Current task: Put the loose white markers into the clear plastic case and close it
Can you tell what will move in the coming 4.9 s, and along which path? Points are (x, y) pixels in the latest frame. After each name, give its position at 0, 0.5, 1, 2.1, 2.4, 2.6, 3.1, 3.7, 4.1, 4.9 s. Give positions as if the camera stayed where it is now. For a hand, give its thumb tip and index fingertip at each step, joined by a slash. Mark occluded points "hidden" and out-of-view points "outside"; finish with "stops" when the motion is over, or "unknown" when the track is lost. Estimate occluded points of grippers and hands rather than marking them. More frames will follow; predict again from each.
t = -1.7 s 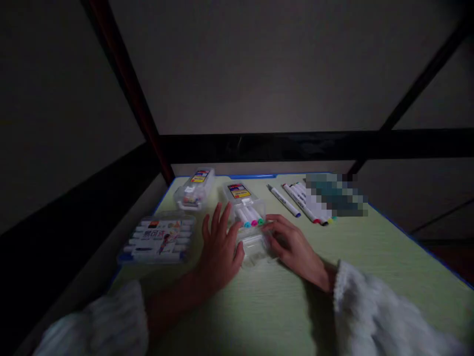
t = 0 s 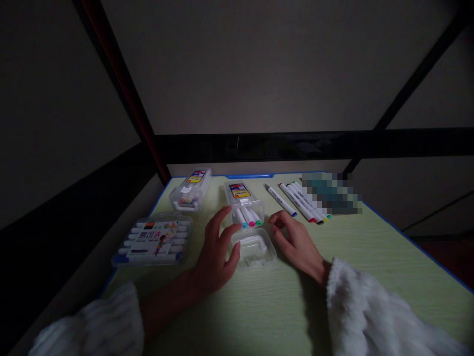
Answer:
white marker with blue cap: (281, 200) (281, 200) (281, 200) (284, 192) (283, 187) (286, 184) (276, 197) (269, 212) stops
left hand: (235, 241)/(244, 229) (235, 253)/(250, 254) (237, 254)/(251, 259) (239, 256)/(253, 262) (240, 256)/(252, 262) (240, 257)/(252, 263) stops
right hand: (274, 228)/(271, 227) (296, 216)/(293, 215) (288, 212)/(298, 210) (295, 205)/(298, 206) (295, 202)/(302, 206) (297, 202)/(303, 206) (296, 213)/(297, 210) (294, 218)/(292, 218) stops

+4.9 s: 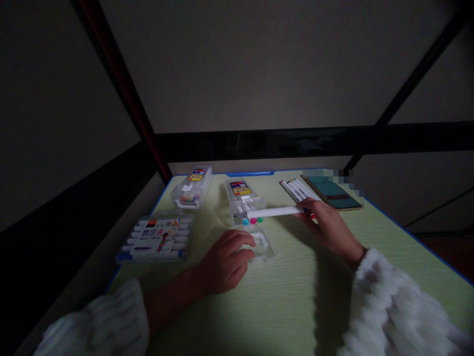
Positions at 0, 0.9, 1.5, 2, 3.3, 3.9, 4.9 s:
white marker with blue cap: (273, 212) (271, 214) (264, 219) (262, 219) (257, 223) (255, 224) (251, 222)
left hand: (244, 256)/(255, 262) (245, 256)/(256, 261) (245, 256)/(259, 259) (243, 248)/(254, 247) (241, 243)/(253, 236) (245, 254)/(266, 245) (245, 252)/(264, 243)
right hand: (297, 215)/(295, 213) (290, 224)/(289, 221) (280, 234)/(277, 233) (279, 235)/(274, 235) (270, 240)/(265, 238) (270, 242)/(258, 235) (267, 241)/(255, 238)

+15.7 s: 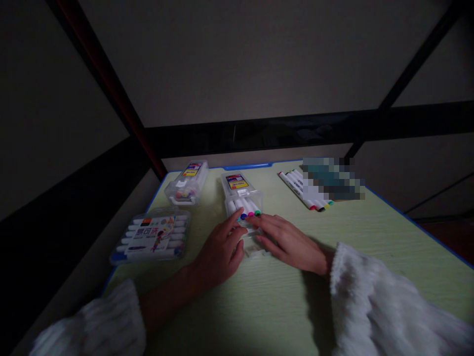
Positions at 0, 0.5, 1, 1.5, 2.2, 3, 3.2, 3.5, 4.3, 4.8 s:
right hand: (257, 238)/(244, 221) (257, 239)/(245, 231) (257, 238)/(249, 236) (256, 239)/(249, 236) (255, 239)/(247, 235) (255, 239)/(246, 237) (256, 239)/(247, 238) stops

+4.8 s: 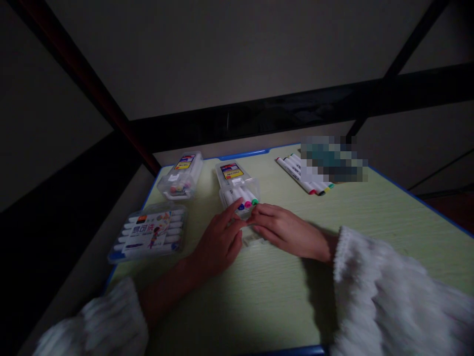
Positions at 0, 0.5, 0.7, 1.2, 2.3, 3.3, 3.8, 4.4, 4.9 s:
left hand: (239, 231)/(248, 229) (238, 230)/(248, 230) (238, 231)/(248, 230) (239, 230)/(248, 227) (238, 231)/(244, 209) (234, 230)/(243, 212) (236, 232)/(247, 225) (239, 241)/(246, 247) (238, 241)/(246, 247)
right hand: (253, 228)/(247, 231) (253, 228)/(247, 229) (253, 228)/(248, 230) (252, 229)/(248, 230) (254, 229)/(249, 230) (254, 229)/(250, 231) (255, 228)/(251, 231) (287, 187)/(283, 185) (303, 186)/(302, 175)

